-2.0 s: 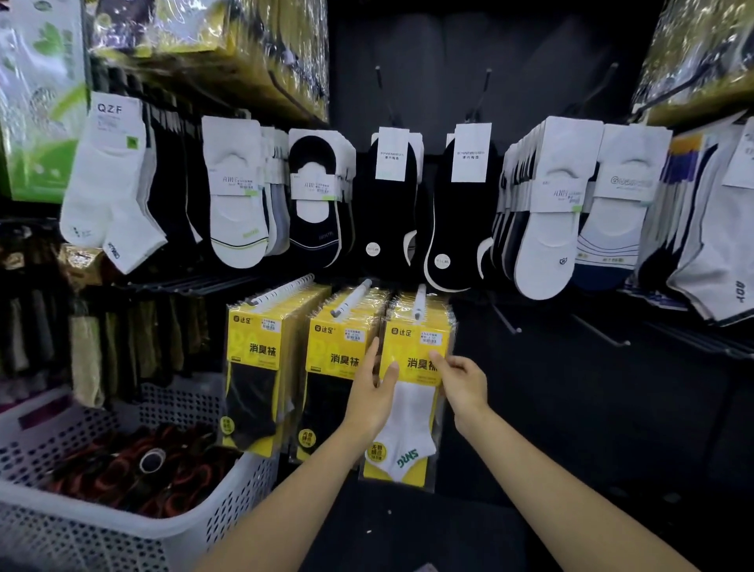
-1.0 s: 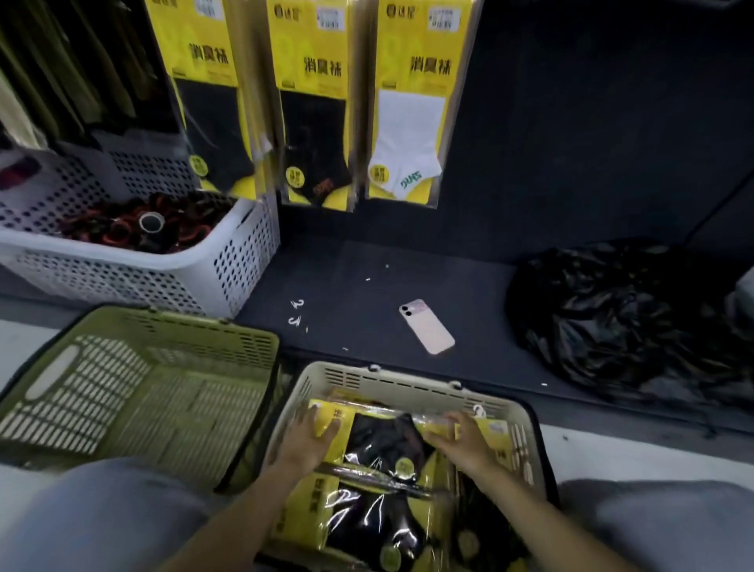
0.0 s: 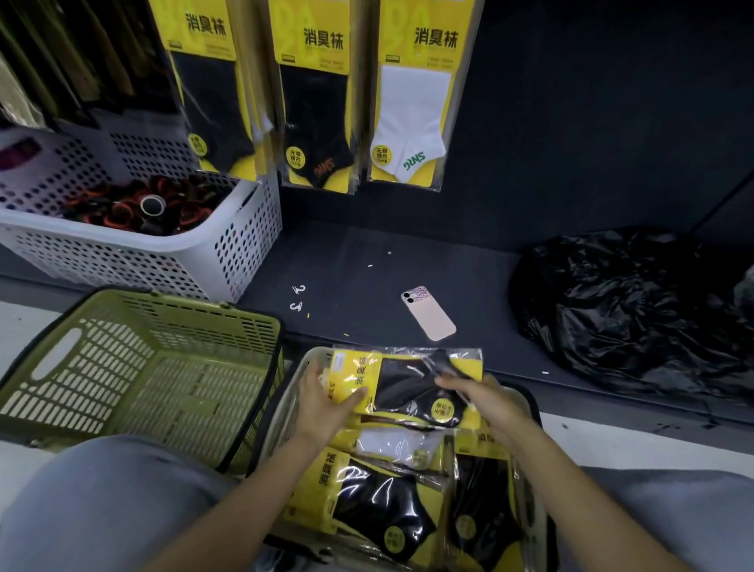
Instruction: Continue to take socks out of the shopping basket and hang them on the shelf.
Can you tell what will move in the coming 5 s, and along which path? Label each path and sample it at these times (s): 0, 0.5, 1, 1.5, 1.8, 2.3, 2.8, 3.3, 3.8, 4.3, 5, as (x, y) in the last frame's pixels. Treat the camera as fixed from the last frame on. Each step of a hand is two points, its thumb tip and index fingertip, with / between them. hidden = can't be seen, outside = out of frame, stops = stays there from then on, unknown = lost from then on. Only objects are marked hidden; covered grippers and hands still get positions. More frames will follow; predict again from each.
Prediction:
black sock pack, red logo: (406, 387) (420, 255) (542, 194) hidden hidden outside hidden hidden hidden hidden hidden
white sock pack, red logo: hidden hidden (372, 226) (433, 192) (404, 82) (403, 79) (449, 136) (508, 163) (554, 130) (526, 102) outside
plain black sock pack: hidden hidden hidden hidden hidden hidden hidden (421, 120) (388, 108) (399, 124) (461, 175)
left hand: (368, 388)/(320, 354) (396, 286)/(388, 278) (423, 261)/(402, 237) (411, 136)/(421, 137) outside/(376, 13) outside/(364, 3) (411, 36)/(417, 56) (423, 35)/(411, 112) (360, 11)/(330, 89) (378, 26)/(341, 102) (454, 76)/(438, 127)
right hand: (433, 377)/(452, 376) (457, 303)/(445, 297) (484, 230)/(476, 213) (575, 151)/(553, 137) (644, 40)/(634, 29) (566, 39)/(554, 78) (562, 69)/(551, 72) (566, 56)/(559, 54) (598, 26)/(594, 29) (574, 88)/(574, 97) (537, 76)/(522, 84)

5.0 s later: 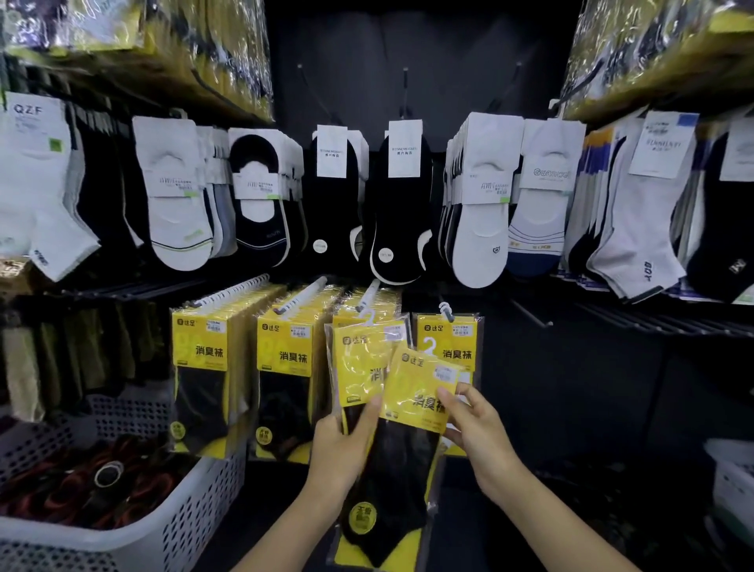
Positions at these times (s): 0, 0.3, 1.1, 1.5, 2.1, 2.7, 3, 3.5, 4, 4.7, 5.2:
plain black sock pack: (401, 458) (467, 427) (443, 377) (443, 377) hidden hidden hidden hidden hidden hidden hidden
black sock pack, red logo: (356, 377) (332, 408) (361, 413) (438, 434) (460, 408) (446, 383) stops
plain black sock pack: outside outside outside outside outside outside outside outside outside outside (449, 536)
left hand: (380, 398)/(374, 432) (319, 370)/(296, 410) (351, 375)/(331, 417) (435, 399)/(439, 410) (445, 390)/(414, 359) (392, 556)/(376, 522) outside outside outside outside (379, 460)/(393, 458)
right hand: (439, 387)/(431, 389) (491, 362)/(486, 360) (478, 371)/(482, 375) (465, 380)/(454, 378) (475, 356)/(468, 356) (467, 533)/(472, 524) outside outside outside outside (468, 457)/(465, 437)

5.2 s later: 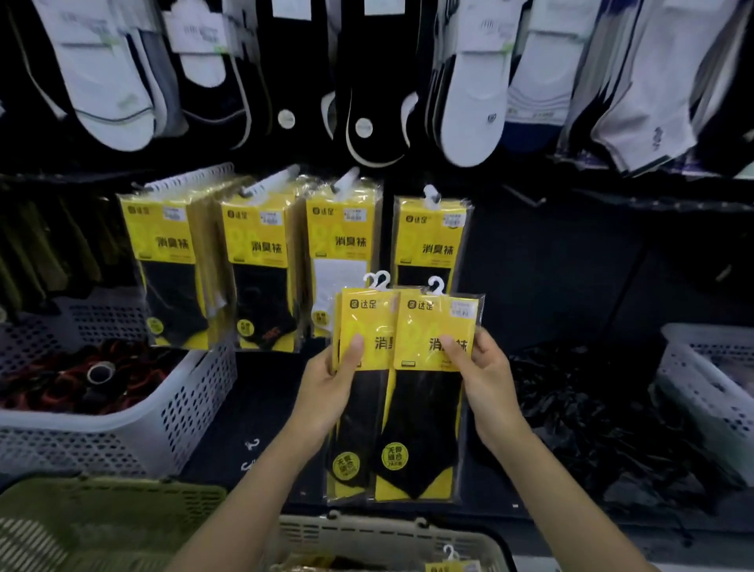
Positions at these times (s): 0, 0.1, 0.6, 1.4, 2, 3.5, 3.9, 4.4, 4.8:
plain black sock pack: (426, 395) (438, 375) (436, 295) (426, 268) (427, 215) hidden hidden hidden hidden
black sock pack, yellow logo: (359, 392) (356, 363) (334, 313) (356, 324) (432, 323) (419, 214) hidden hidden hidden
black sock pack, yellow logo: hidden hidden hidden hidden (349, 322) (443, 312) (428, 293) (429, 277) (429, 277)
left hand: (359, 340)/(373, 339) (344, 309)/(354, 311) (311, 247)/(310, 271) (335, 258)/(337, 284) (332, 255)/(340, 281) (421, 273)/(410, 261) (417, 268)/(397, 245) (383, 375)/(369, 354) outside/(313, 569)
right hand: (447, 335)/(445, 318) (468, 314)/(460, 300) (454, 240)/(449, 233) (452, 252)/(459, 258) (467, 258)/(455, 260) (470, 254)/(467, 251) (447, 239)/(445, 241) (436, 352)/(447, 345) outside

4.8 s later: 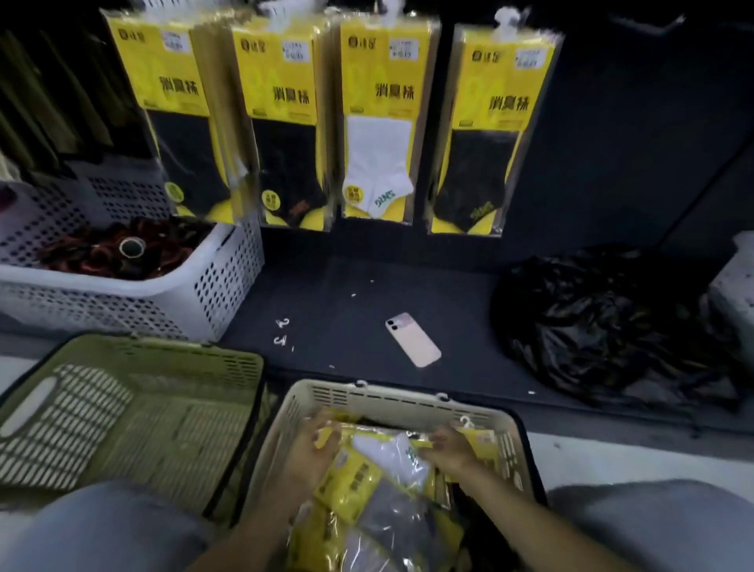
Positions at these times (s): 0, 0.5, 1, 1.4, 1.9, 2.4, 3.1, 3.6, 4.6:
grey sock pack, green logo: (389, 509) (393, 515) (371, 469) (371, 457) (379, 423) (410, 341) (501, 236) (481, 157) (514, 21)
white sock pack, green logo: (389, 454) (389, 454) hidden hidden hidden (344, 280) (421, 201) (379, 112) (493, 138)
left hand: (338, 431)/(343, 422) (348, 488)/(330, 487) (322, 469)/(306, 460) (332, 450)/(299, 442) (355, 398)/(350, 385) (378, 300)/(385, 298) (390, 149)/(392, 157) (336, 76)/(338, 88) (407, 92)/(414, 106)
right hand: (415, 454)/(424, 447) (418, 525)/(424, 512) (411, 480)/(432, 446) (415, 469)/(433, 444) (379, 403)/(392, 374) (422, 295)/(421, 301) (546, 152)/(544, 149) (516, 84)/(518, 78) (493, 114)/(486, 122)

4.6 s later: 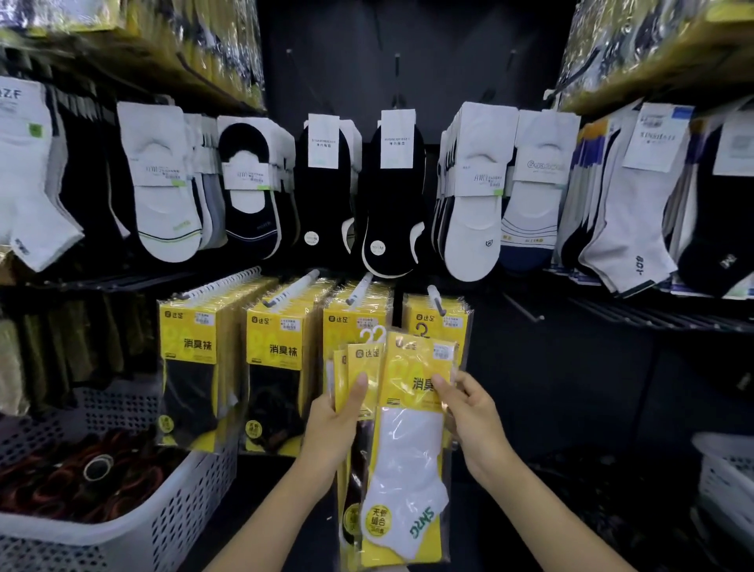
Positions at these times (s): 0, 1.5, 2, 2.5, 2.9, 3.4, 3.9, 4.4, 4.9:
white sock pack, green logo: (409, 451) (424, 366) (424, 366) hidden hidden hidden hidden hidden hidden
plain black sock pack: (357, 454) (384, 456) (464, 415) (436, 392) (444, 368) (444, 368) hidden hidden hidden
white sock pack, green logo: hidden hidden (347, 430) (353, 429) (391, 441) (458, 407) (432, 385) stops
left hand: (365, 373)/(373, 374) (376, 374)/(374, 371) (339, 354)/(345, 385) (345, 350)/(346, 383) (387, 360)/(396, 363) (427, 361)/(419, 349) (411, 376)/(394, 370) outside outside
right hand: (432, 377)/(429, 381) (425, 373)/(417, 380) (483, 344)/(479, 342) (456, 336)/(459, 341) (459, 355)/(449, 361) (472, 333)/(467, 335) (458, 366)/(465, 369) outside outside

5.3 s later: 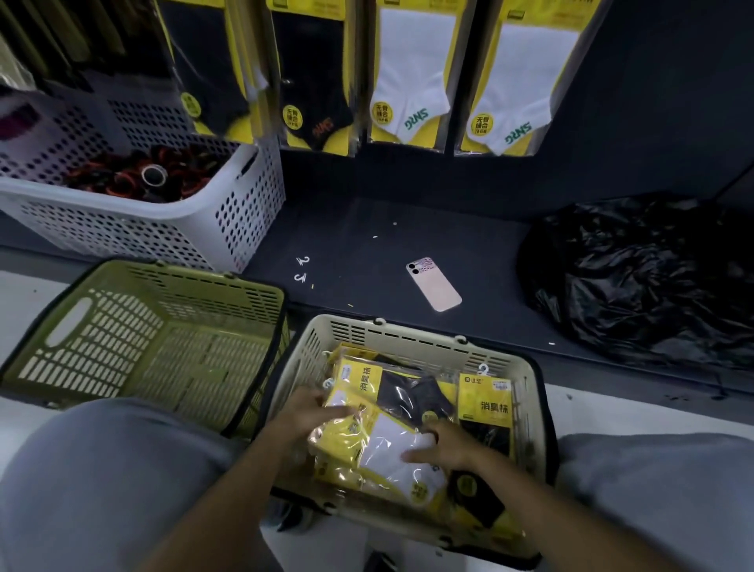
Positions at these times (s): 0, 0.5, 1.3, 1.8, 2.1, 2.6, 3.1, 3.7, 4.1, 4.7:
white sock pack, green logo: (383, 448) (419, 361) (486, 211) (573, 61) (543, 62) (541, 23) outside outside hidden hidden
plain white sock pack: hidden (383, 386) (411, 189) (398, 28) (404, 41) (423, 74) (510, 120) (554, 68) (535, 47) outside
black sock pack, yellow logo: hidden hidden hidden hidden hidden hidden (434, 94) (407, 84) (426, 89) (570, 89)
left hand: (354, 417)/(344, 415) (378, 289)/(379, 282) (416, 100)/(428, 135) outside outside outside outside outside outside outside
right hand: (399, 456)/(419, 444) (414, 324)/(410, 317) (538, 134)/(538, 145) outside outside outside (580, 10)/outside outside (592, 27)/(597, 44) outside

